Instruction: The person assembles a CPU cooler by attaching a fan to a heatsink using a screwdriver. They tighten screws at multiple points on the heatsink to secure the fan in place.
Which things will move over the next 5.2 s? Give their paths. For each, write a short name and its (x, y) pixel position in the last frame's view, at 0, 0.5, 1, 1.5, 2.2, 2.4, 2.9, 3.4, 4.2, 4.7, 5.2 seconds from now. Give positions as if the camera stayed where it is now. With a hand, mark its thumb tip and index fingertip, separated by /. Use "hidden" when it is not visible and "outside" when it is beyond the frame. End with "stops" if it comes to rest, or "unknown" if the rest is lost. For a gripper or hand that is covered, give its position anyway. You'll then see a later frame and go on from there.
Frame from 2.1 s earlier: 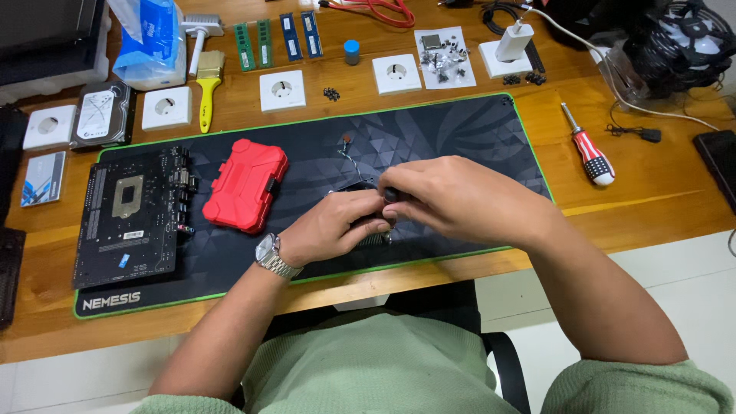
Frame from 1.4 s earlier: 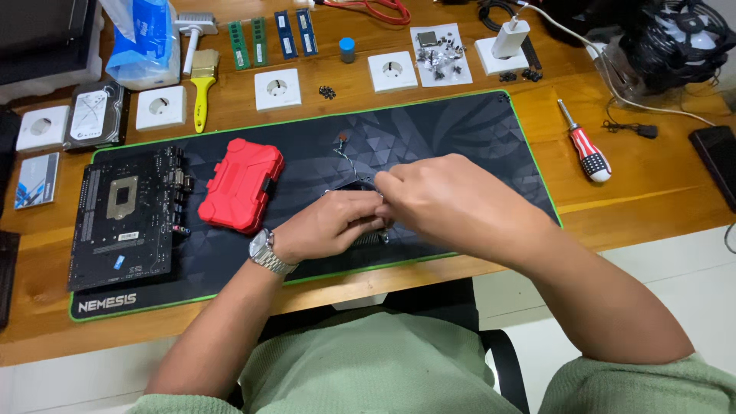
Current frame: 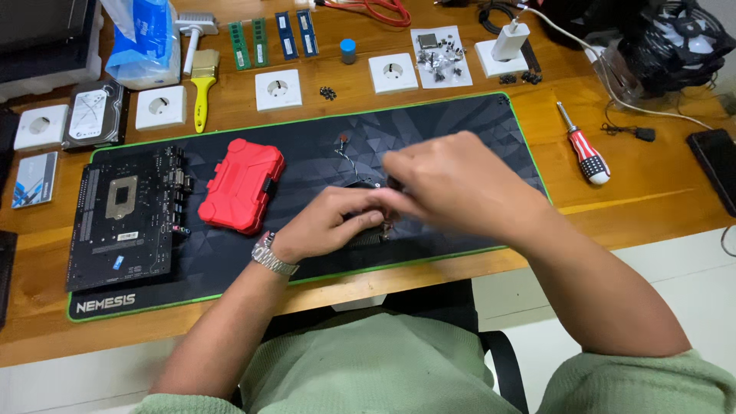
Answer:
small red screwdriver with black cap: (391, 186) (321, 138) (312, 143) (315, 145) (294, 142) (300, 149) (306, 157) (308, 158) (310, 156) (316, 201) (314, 200)
left hand: (382, 217)/(393, 217) (322, 181)/(324, 169) (315, 179)/(322, 167) (319, 181)/(327, 169) (318, 181)/(325, 176) (315, 183)/(324, 179) (317, 181)/(321, 184) (317, 178)/(327, 172) (311, 196)/(319, 181) (323, 230)/(329, 215) (322, 232)/(329, 221)
right hand: (377, 194)/(404, 186) (302, 154)/(309, 137) (293, 146)/(297, 135) (295, 145)/(298, 135) (295, 141)/(288, 130) (303, 158)/(301, 146) (312, 166)/(314, 158) (306, 177)/(308, 153) (295, 170)/(304, 156) (305, 211)/(315, 203) (307, 214)/(314, 206)

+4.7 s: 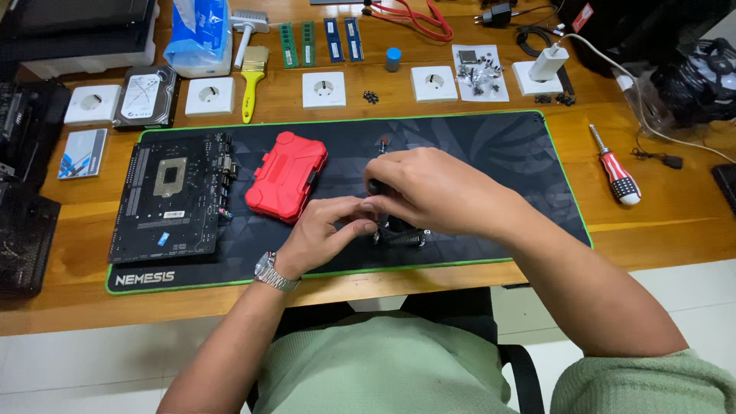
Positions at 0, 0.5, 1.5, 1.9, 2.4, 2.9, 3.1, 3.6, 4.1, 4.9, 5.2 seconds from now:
small red screwdriver with black cap: (375, 192) (373, 192) (376, 204) (375, 208) (380, 213) (407, 146) (434, 128) (432, 133) (432, 134) (441, 144) (439, 144)
left hand: (375, 222)/(380, 208) (374, 224)/(381, 214) (380, 228)/(382, 218) (374, 230)/(381, 227) (371, 228)/(372, 230) (402, 184)/(409, 176) (427, 166)/(425, 171) (426, 169)/(433, 164) (422, 170)/(429, 167) (438, 173)/(440, 173) (431, 173)/(435, 173)
right hand: (371, 199)/(379, 193) (371, 202)/(377, 196) (377, 227)/(392, 201) (371, 209)/(396, 205) (384, 221)/(395, 210) (401, 162)/(417, 143) (429, 132)/(458, 131) (433, 134)/(436, 128) (435, 135)/(435, 128) (426, 158)/(446, 143) (439, 148)/(451, 147)

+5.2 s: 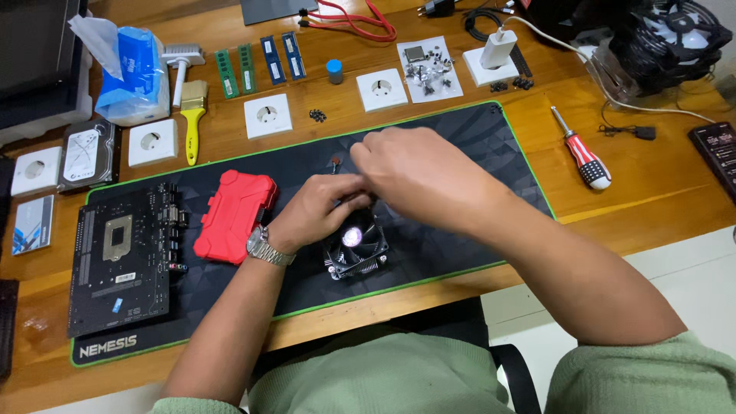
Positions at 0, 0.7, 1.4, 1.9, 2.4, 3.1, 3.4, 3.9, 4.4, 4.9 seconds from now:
small red screwdriver with black cap: (367, 172) (364, 172) (382, 227) (376, 227) (379, 225) (378, 230) (380, 242) (374, 205) (295, 182) (299, 181)
left hand: (370, 198)/(376, 196) (363, 199)/(366, 203) (383, 254)/(379, 250) (383, 248)/(384, 249) (391, 264)/(400, 256) (392, 256)/(401, 256) (392, 253)/(390, 254) (370, 242)/(377, 236) (304, 213)/(312, 200) (305, 209)/(315, 197)
right hand: (370, 175)/(382, 171) (356, 181)/(380, 169) (382, 240)/(394, 230) (379, 243)/(386, 234) (373, 235)/(400, 227) (369, 241)/(398, 226) (391, 248)/(392, 240) (358, 217)/(387, 205) (281, 197)/(283, 183) (280, 186)/(286, 176)

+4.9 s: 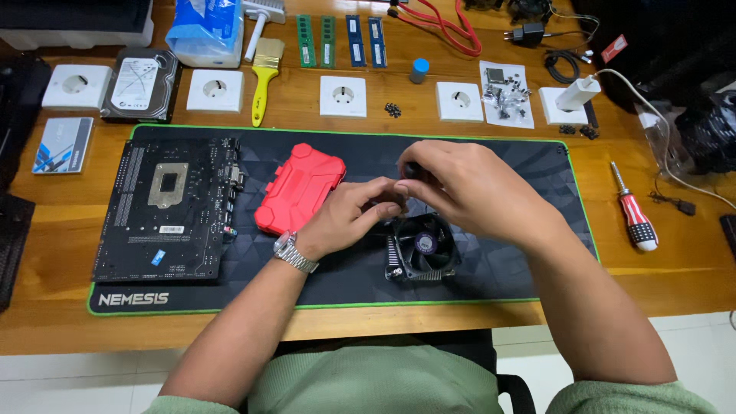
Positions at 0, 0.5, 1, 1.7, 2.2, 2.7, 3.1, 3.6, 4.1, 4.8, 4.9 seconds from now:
small red screwdriver with black cap: (409, 178) (409, 177) (411, 178) (411, 171) (414, 171) (412, 174) (413, 185) (410, 188) (405, 179) (408, 245) (407, 245)
left hand: (398, 206)/(409, 197) (400, 205)/(410, 197) (403, 206)/(412, 191) (403, 205)/(400, 196) (405, 205)/(403, 197) (401, 202)/(402, 196) (397, 200)/(402, 201) (398, 209)/(403, 210) (394, 198)/(387, 206) (399, 265)/(402, 261) (399, 264)/(400, 262)
right hand: (404, 181)/(407, 171) (406, 181)/(405, 169) (412, 180)/(411, 174) (419, 163)/(409, 150) (426, 159)/(414, 150) (425, 160)/(407, 153) (424, 169)/(412, 164) (418, 183)/(396, 163) (400, 185)/(418, 165) (416, 260)/(403, 235) (415, 262)/(402, 238)

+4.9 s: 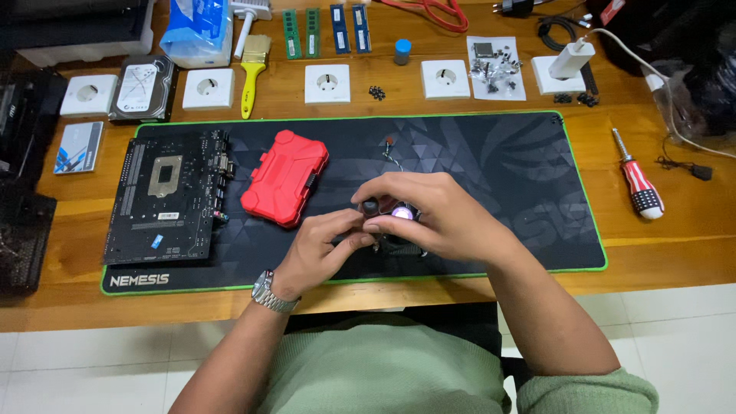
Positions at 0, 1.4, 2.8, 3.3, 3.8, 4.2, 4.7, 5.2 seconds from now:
small red screwdriver with black cap: (370, 213) (374, 222) (444, 143) (441, 146) (437, 156) (442, 163) (439, 155) (434, 157)
left hand: (371, 234)/(373, 233) (369, 236)/(358, 247) (434, 177)/(440, 163) (430, 178)/(436, 169) (424, 182)/(429, 183) (441, 189)/(444, 180) (431, 182)/(435, 179) (432, 183)/(437, 180)
right hand: (368, 225)/(355, 202) (364, 233)/(358, 212) (445, 147)/(450, 116) (444, 148)/(447, 119) (457, 151)/(441, 128) (434, 171)/(448, 143) (439, 161)/(436, 131) (446, 161)/(435, 133)

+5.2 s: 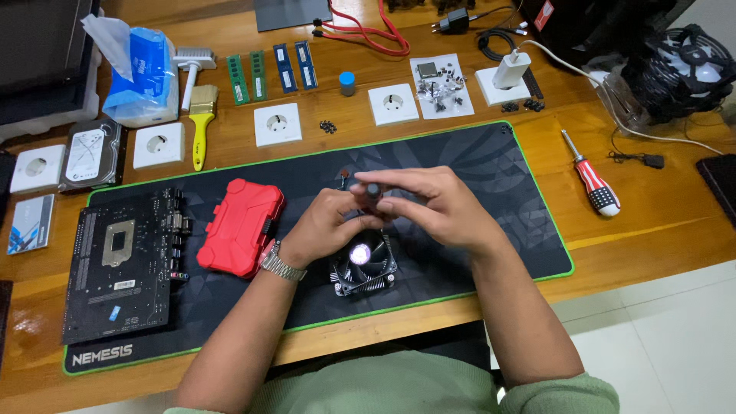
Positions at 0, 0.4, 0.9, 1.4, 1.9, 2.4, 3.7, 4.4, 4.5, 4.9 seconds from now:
small red screwdriver with black cap: (373, 195) (368, 203) (368, 197) (393, 241) (391, 249) (392, 248) (384, 259) (395, 248) (390, 241) (323, 261)
left hand: (380, 218)/(385, 214) (383, 223)/(381, 222) (376, 221)/(378, 223) (389, 266)/(398, 257) (394, 276)/(394, 272) (392, 274)/(396, 267) (395, 277)/(396, 270) (393, 275)/(396, 263) (385, 275)/(389, 257) (325, 281)/(329, 275)
right hand: (379, 203)/(363, 178) (353, 217)/(364, 190) (368, 209)/(365, 187) (394, 254)/(388, 218) (393, 261)/(385, 230) (396, 262)/(388, 233) (379, 284)/(377, 236) (381, 261)/(393, 236) (370, 258)/(382, 228) (314, 277)/(297, 246)

